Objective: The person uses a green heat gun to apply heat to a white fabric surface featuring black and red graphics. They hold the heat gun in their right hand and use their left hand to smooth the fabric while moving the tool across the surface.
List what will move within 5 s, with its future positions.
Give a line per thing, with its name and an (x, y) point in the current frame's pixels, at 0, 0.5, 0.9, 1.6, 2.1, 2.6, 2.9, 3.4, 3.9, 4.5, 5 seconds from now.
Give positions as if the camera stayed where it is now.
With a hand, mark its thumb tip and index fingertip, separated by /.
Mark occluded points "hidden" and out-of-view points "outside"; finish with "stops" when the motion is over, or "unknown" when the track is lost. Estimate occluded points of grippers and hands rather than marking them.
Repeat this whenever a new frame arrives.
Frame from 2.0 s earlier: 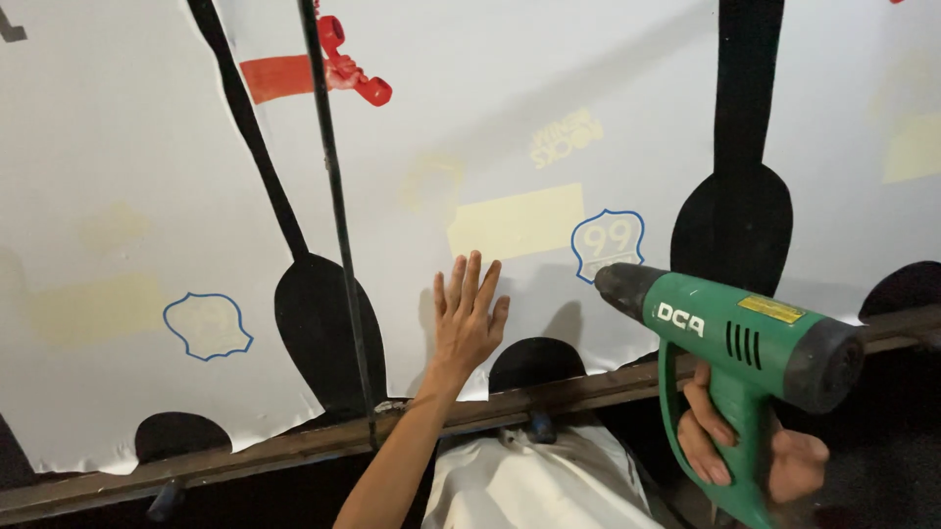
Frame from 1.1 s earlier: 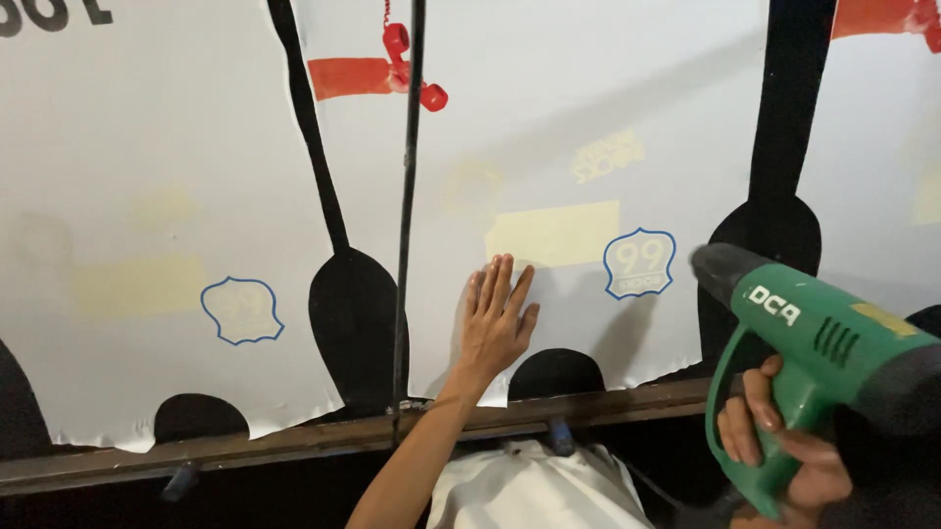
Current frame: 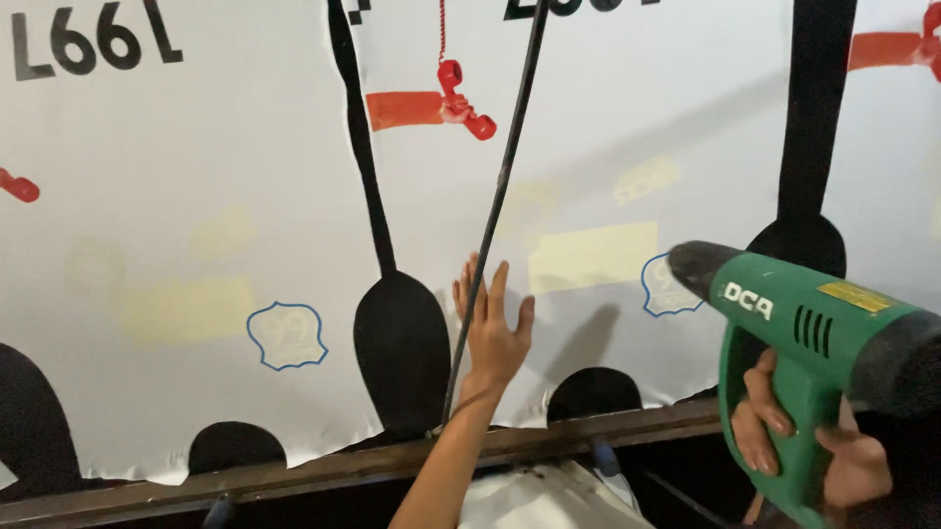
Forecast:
green heat gun: (797, 338) (791, 240) (795, 222) (805, 227) (817, 185) (836, 194) (833, 208) (799, 227) (806, 200) (832, 193) (809, 240)
left hand: (528, 297)/(507, 266) (511, 213)/(491, 185) (516, 210)/(488, 182) (501, 202)/(464, 180) (493, 203)/(466, 178) (492, 204)/(469, 178) (498, 202)/(470, 176) (502, 201)/(471, 175) (495, 203)/(474, 176) (532, 233)/(517, 191) (535, 235)/(516, 194)
right hand: (820, 426)/(761, 365) (836, 310)/(753, 274) (840, 294)/(753, 255) (853, 292)/(763, 258) (864, 244)/(776, 225) (880, 254)/(794, 229) (875, 279)/(796, 246) (850, 294)/(763, 256) (840, 272)/(769, 235) (875, 271)/(786, 231) (921, 318)/(771, 273)

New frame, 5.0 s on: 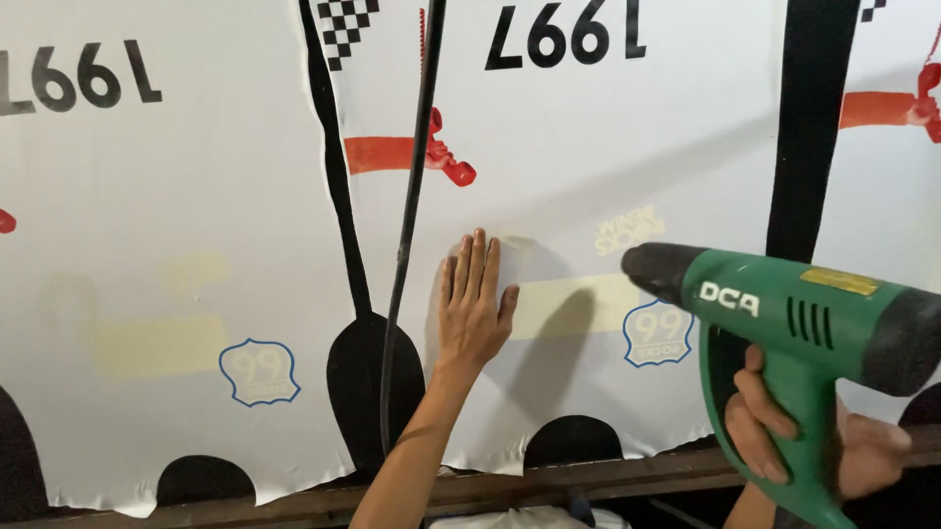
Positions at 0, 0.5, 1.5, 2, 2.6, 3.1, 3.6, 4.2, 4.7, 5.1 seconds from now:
green heat gun: (788, 329) (810, 307) (804, 480) outside outside outside (743, 508) (599, 399) (524, 329) (497, 353)
left hand: (512, 284)/(493, 241) (516, 285)/(495, 242) (499, 313)/(479, 273) (431, 447)/(375, 412) outside outside (298, 482)/(245, 482) (416, 278)/(399, 241) (401, 284)/(389, 241) (393, 301)/(396, 253)
right hand: (905, 437)/(748, 358) (870, 416)/(762, 334) outside/(760, 497) outside outside outside outside/(706, 526) (635, 494)/(566, 426) (549, 411)/(501, 366) (527, 427)/(478, 390)

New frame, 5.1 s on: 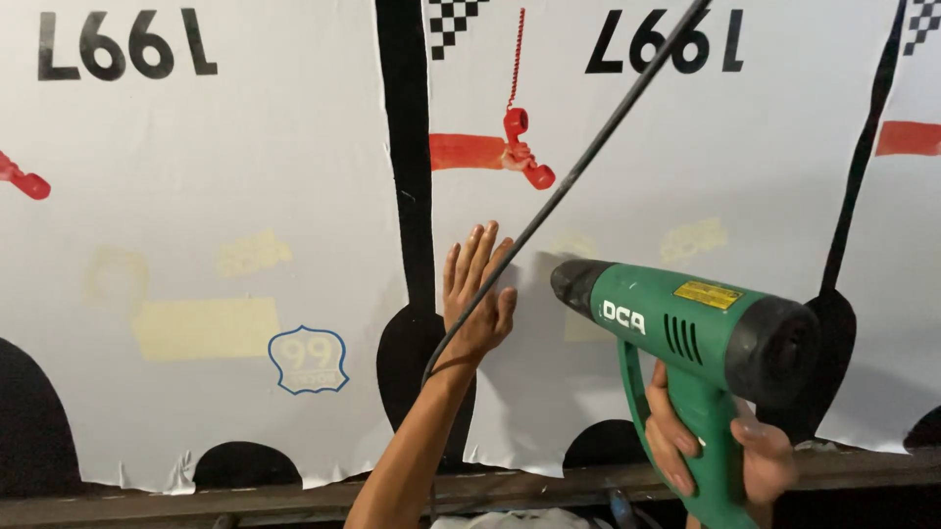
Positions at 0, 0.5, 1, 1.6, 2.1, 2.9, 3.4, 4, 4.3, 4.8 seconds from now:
green heat gun: (682, 347) (710, 319) (736, 325) (695, 377) (707, 340) (711, 359) (705, 398) (706, 423) (727, 407) (747, 394)
left hand: (511, 288)/(509, 240) (532, 282)/(526, 249) (529, 293)/(521, 257) (527, 309)/(515, 260) (519, 283)/(506, 249) (519, 306)/(513, 270) (521, 298)/(518, 272) (527, 307)/(519, 274) (537, 315)/(530, 281) (535, 322)/(533, 296)
right hand: (736, 421)/(653, 382) (755, 401)/(675, 351) (776, 411)/(696, 359) (753, 450)/(672, 411) (751, 421)/(666, 372) (758, 444)/(678, 393) (744, 482)/(671, 427) (754, 506)/(679, 456) (768, 490)/(692, 435) (786, 482)/(708, 426)

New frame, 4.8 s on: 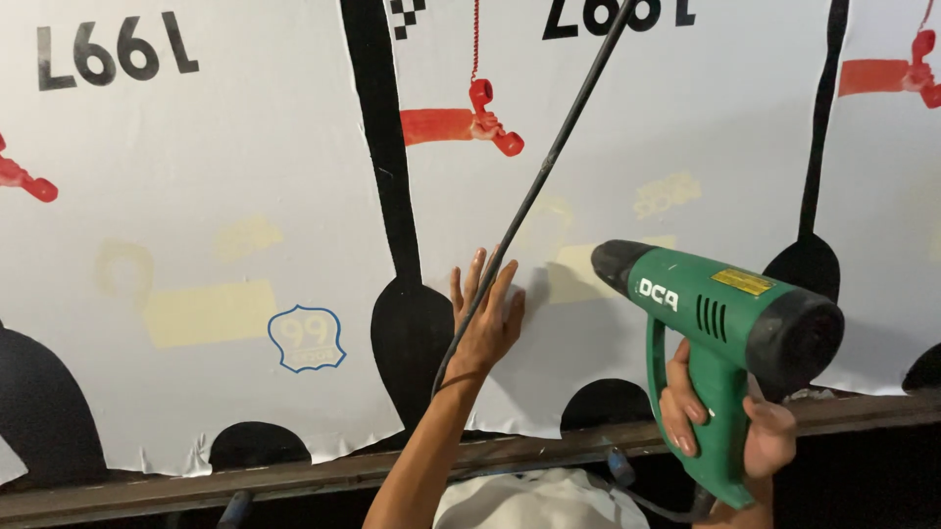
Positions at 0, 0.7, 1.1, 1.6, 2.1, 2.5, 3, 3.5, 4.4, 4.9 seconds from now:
green heat gun: (709, 326) (730, 361) (759, 313) (764, 335) (775, 336) (782, 309) (801, 311) (793, 348) (827, 306) (806, 353)
left hand: (520, 290)/(515, 265) (525, 289)/(514, 255) (525, 288)/(514, 255) (526, 284)/(523, 256) (531, 284)/(521, 249) (554, 282)/(524, 250) (537, 304)/(536, 285) (551, 301)/(548, 281) (578, 319)/(578, 289) (580, 323)/(579, 294)
right hand: (746, 402)/(676, 361) (777, 433)/(701, 392) (811, 388)/(724, 346) (831, 398)/(742, 369) (838, 399)/(749, 373) (841, 386)/(745, 343) (855, 378)/(765, 349) (859, 421)/(766, 386) (866, 366)/(790, 342) (863, 415)/(773, 386)

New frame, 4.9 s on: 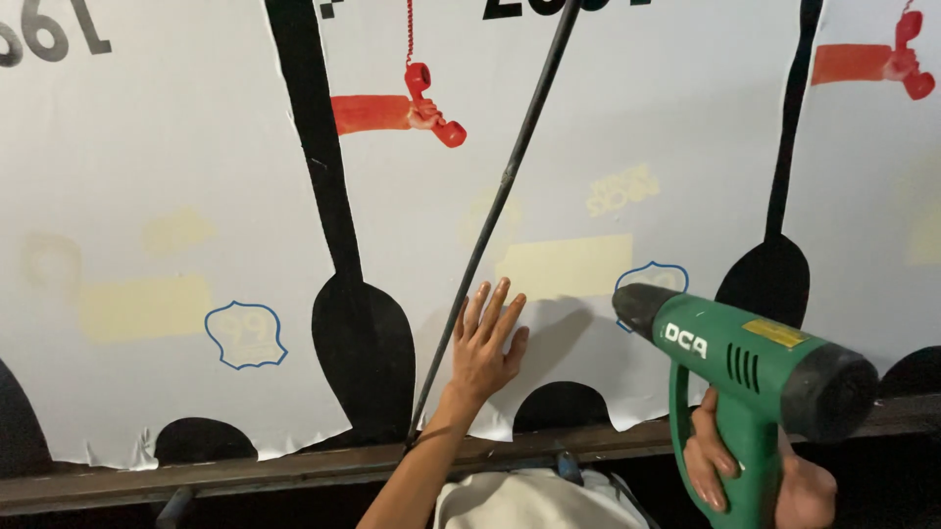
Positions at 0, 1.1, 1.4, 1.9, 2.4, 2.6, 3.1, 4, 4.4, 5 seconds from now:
green heat gun: (735, 373) (758, 321) (773, 332) (763, 371) (766, 343) (756, 322) (683, 324) (626, 380) (648, 385) (743, 374)
left hand: (524, 327)/(522, 297) (535, 334)/(527, 298) (538, 335)/(528, 299) (539, 334)/(526, 296) (540, 332)/(527, 294) (537, 332)/(526, 295) (515, 333)/(505, 300) (483, 345)/(481, 311) (484, 331)/(477, 305) (500, 319)/(489, 293)
right hand: (783, 447)/(701, 407) (798, 407)/(717, 355) (806, 408)/(732, 362) (815, 452)/(731, 409) (803, 422)/(727, 379) (790, 399)/(718, 355) (728, 408)/(648, 360) (684, 446)/(605, 407) (704, 461)/(624, 416) (789, 458)/(708, 403)

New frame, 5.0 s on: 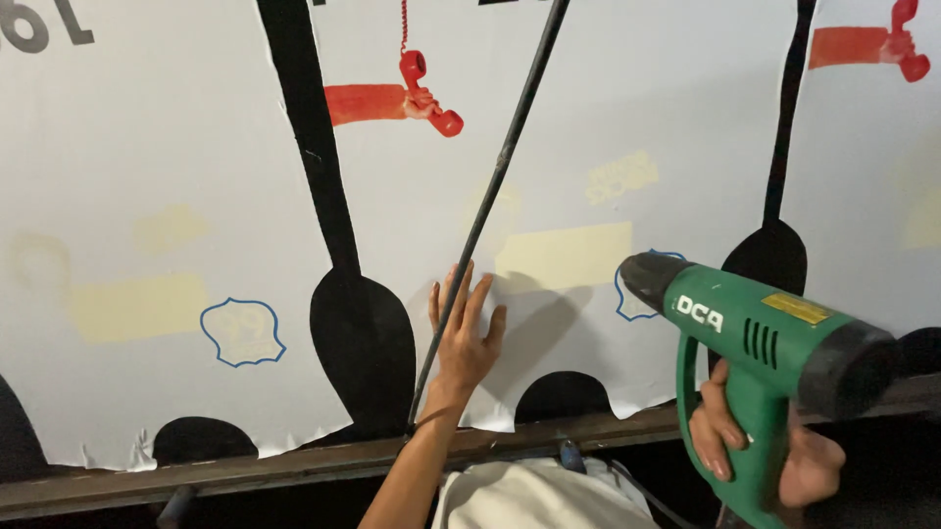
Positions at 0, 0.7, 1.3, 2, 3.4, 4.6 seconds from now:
green heat gun: (750, 350) (779, 388) (814, 347) (801, 397) (838, 347) (808, 394)
right hand: (797, 431)/(714, 380) (826, 473)/(746, 423) (857, 423)/(774, 375) (864, 480)/(771, 434) (892, 431)/(796, 376) (877, 465)/(774, 426)

